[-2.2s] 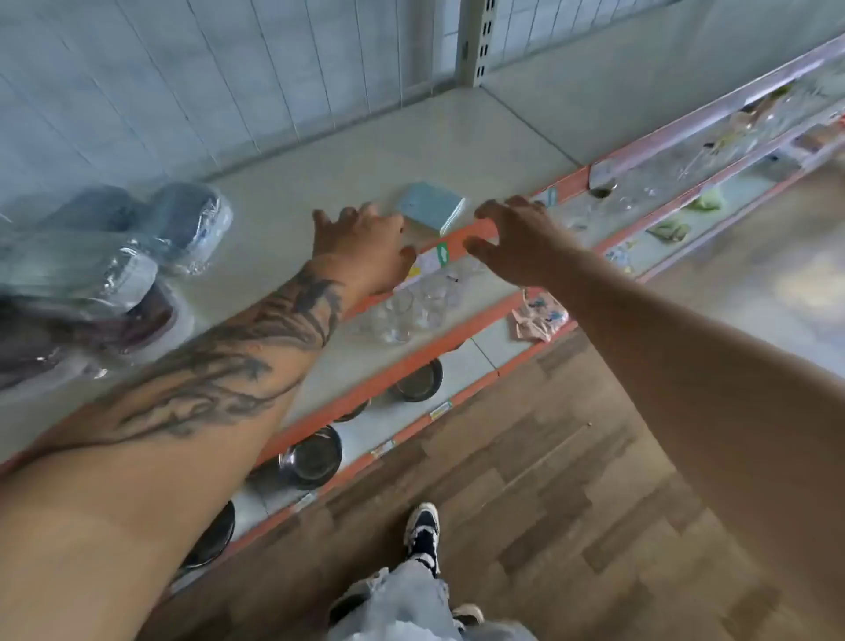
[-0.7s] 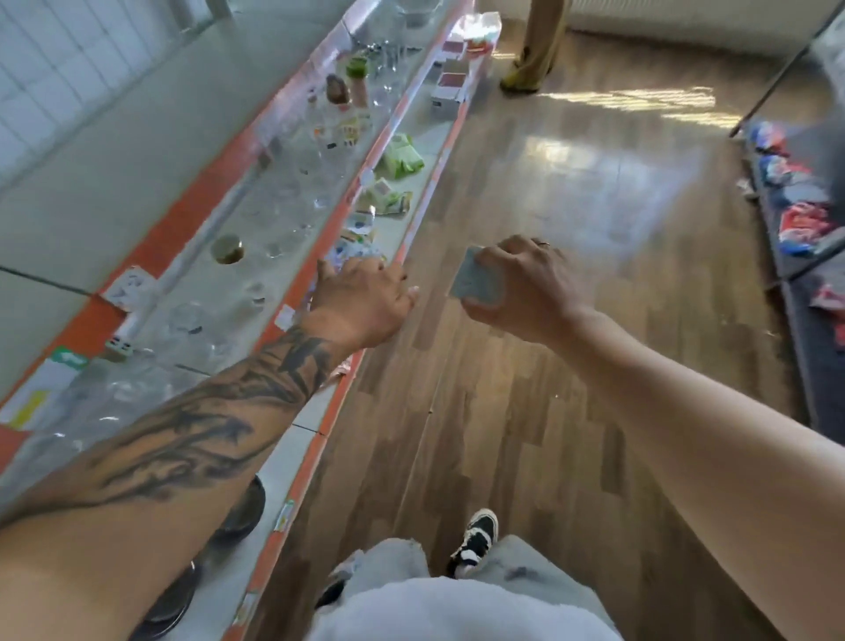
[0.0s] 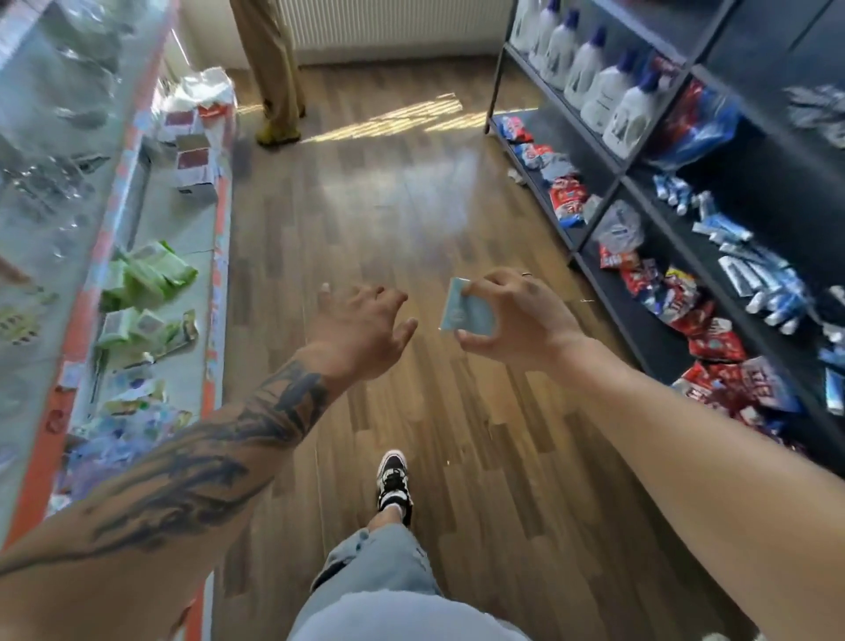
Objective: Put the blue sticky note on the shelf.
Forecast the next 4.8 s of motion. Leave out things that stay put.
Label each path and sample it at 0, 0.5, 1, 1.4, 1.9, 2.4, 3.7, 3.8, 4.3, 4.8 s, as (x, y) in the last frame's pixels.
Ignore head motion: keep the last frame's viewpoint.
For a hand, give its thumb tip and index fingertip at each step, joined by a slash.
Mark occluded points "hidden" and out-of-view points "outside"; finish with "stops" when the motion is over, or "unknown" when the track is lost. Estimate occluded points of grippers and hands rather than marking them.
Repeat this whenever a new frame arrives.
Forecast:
blue sticky note pack: (469, 308) (483, 136) (472, 53) outside outside outside outside outside outside outside
left hand: (416, 317)/(404, 294) (448, 143)/(446, 135) (444, 63)/(440, 59) outside outside outside outside outside outside outside
right hand: (456, 338)/(466, 295) (473, 163)/(492, 144) (461, 74)/(475, 68) (489, 14)/(501, 4) outside outside outside outside outside outside

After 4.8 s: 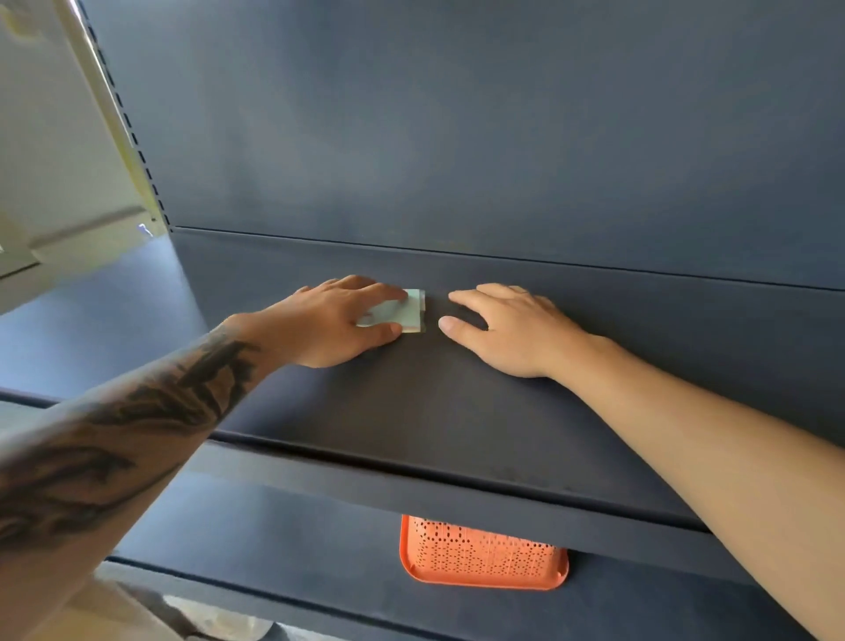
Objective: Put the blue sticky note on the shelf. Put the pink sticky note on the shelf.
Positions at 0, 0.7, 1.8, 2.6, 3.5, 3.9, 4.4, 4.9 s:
blue sticky note pack: (393, 311) (210, 257) (210, 238) (196, 243) stops
left hand: (396, 325)/(406, 290) (221, 269)/(202, 262) (217, 241)/(218, 234) (547, 455)/(546, 393) unknown
right hand: (443, 319)/(451, 292) (291, 298)/(338, 273) (289, 294)/(334, 269) (639, 605)/(651, 483) unknown

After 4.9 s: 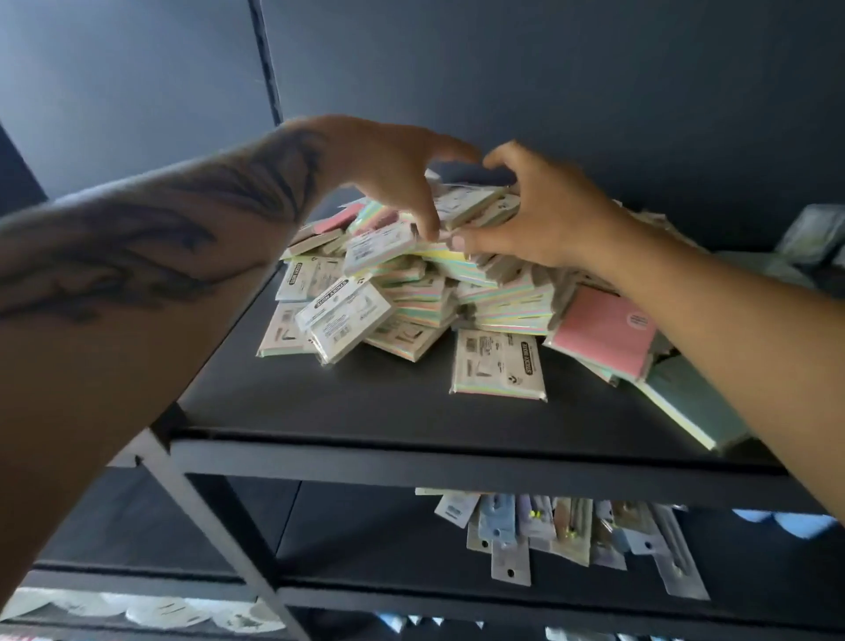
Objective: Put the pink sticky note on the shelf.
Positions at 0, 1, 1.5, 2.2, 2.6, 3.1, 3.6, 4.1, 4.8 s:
pink sticky note pack: (382, 246) (391, 274) outside hidden outside outside outside outside outside
pink sticky note pack: (465, 204) (502, 245) (63, 559) outside outside outside outside outside outside
left hand: (436, 239)/(476, 158) (414, 346)/(394, 215) outside unknown
right hand: (450, 245)/(482, 170) (534, 309)/(509, 213) outside/(57, 502) unknown

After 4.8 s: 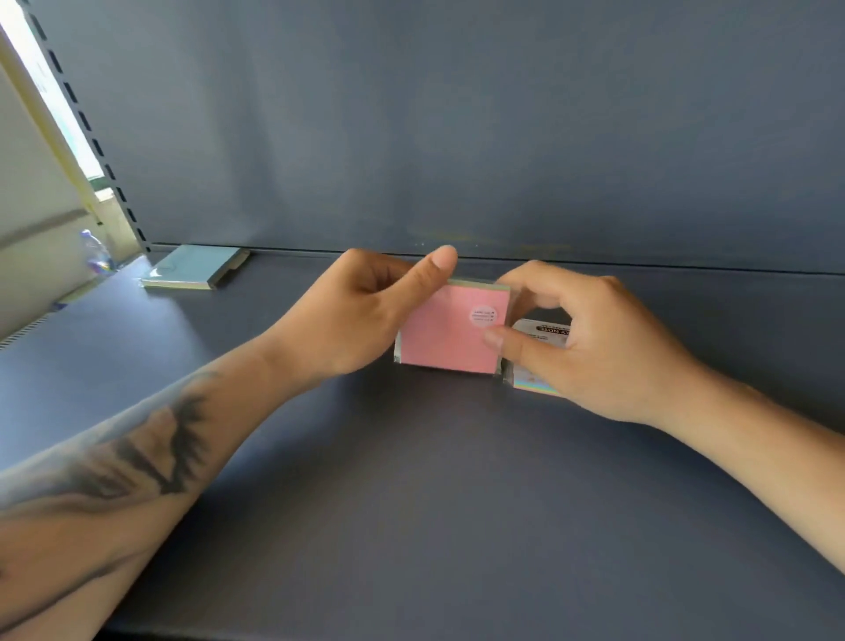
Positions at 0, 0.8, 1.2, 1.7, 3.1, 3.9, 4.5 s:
pink sticky note pack: (452, 326) (480, 301) (480, 277) (456, 304) (397, 274) (404, 270) (404, 270)
pink sticky note pack: (545, 354) (545, 354) (545, 354) (545, 354) (545, 354) (573, 366) (549, 307)
left hand: (458, 255)/(391, 325) (445, 267)/(428, 229) (441, 284)/(450, 264) (422, 260)/(435, 299) (354, 352)/(343, 305) (532, 403)/(522, 311) (508, 302)/(489, 327)
right hand: (483, 330)/(487, 311) (525, 312)/(523, 244) (496, 316)/(542, 257) (467, 365)/(459, 287) (398, 288)/(405, 273) (570, 416)/(549, 338) (568, 294)/(558, 298)

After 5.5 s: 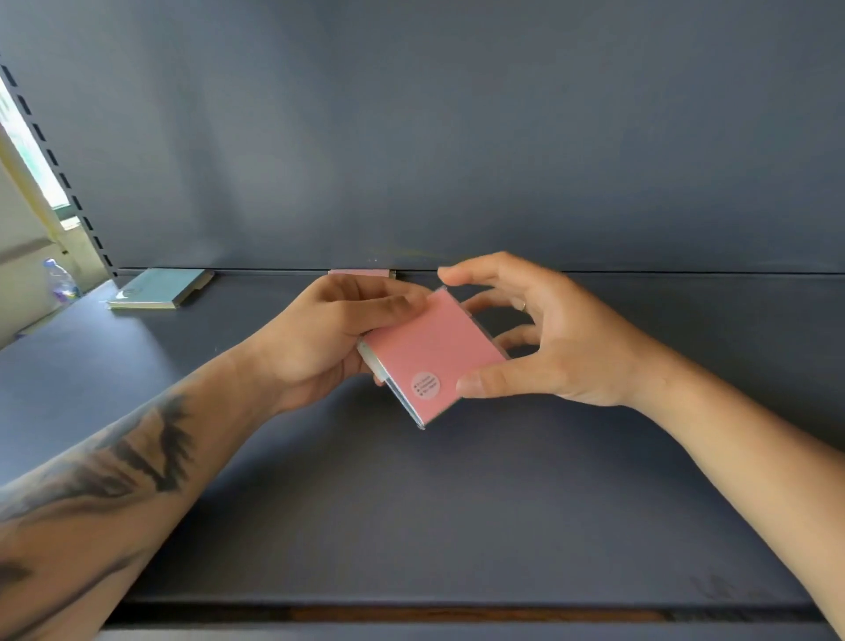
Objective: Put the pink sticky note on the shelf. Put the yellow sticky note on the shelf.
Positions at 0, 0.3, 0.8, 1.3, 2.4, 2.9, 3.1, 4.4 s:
pink sticky note pack: (433, 357) (435, 359) (446, 332) (442, 331) (422, 288) stops
left hand: (422, 308)/(432, 311) (429, 314)/(427, 315) (403, 327)/(402, 288) (383, 377)/(373, 336) (383, 379)/(374, 336) (592, 530)/(512, 416) outside outside
right hand: (456, 396)/(440, 283) (468, 409)/(457, 317) (455, 375)/(446, 315) (443, 363)/(441, 339) (415, 317)/(416, 294) (665, 531)/(643, 417) outside outside

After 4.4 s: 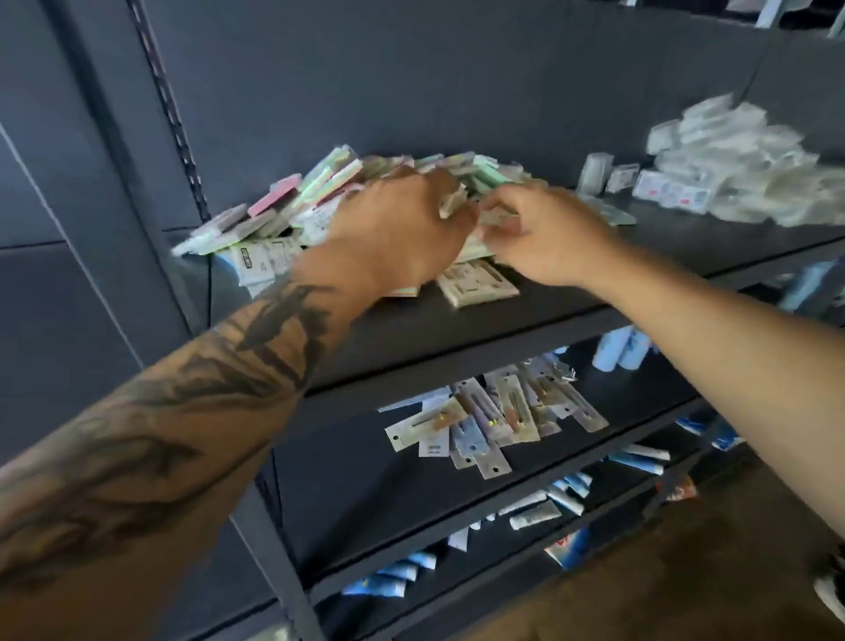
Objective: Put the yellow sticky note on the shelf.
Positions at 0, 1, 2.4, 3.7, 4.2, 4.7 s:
yellow sticky note pack: hidden (408, 171) hidden hidden outside outside
left hand: (477, 206)/(457, 194) (425, 210)/(403, 149) unknown
right hand: (478, 232)/(479, 217) (439, 194)/(425, 146) unknown

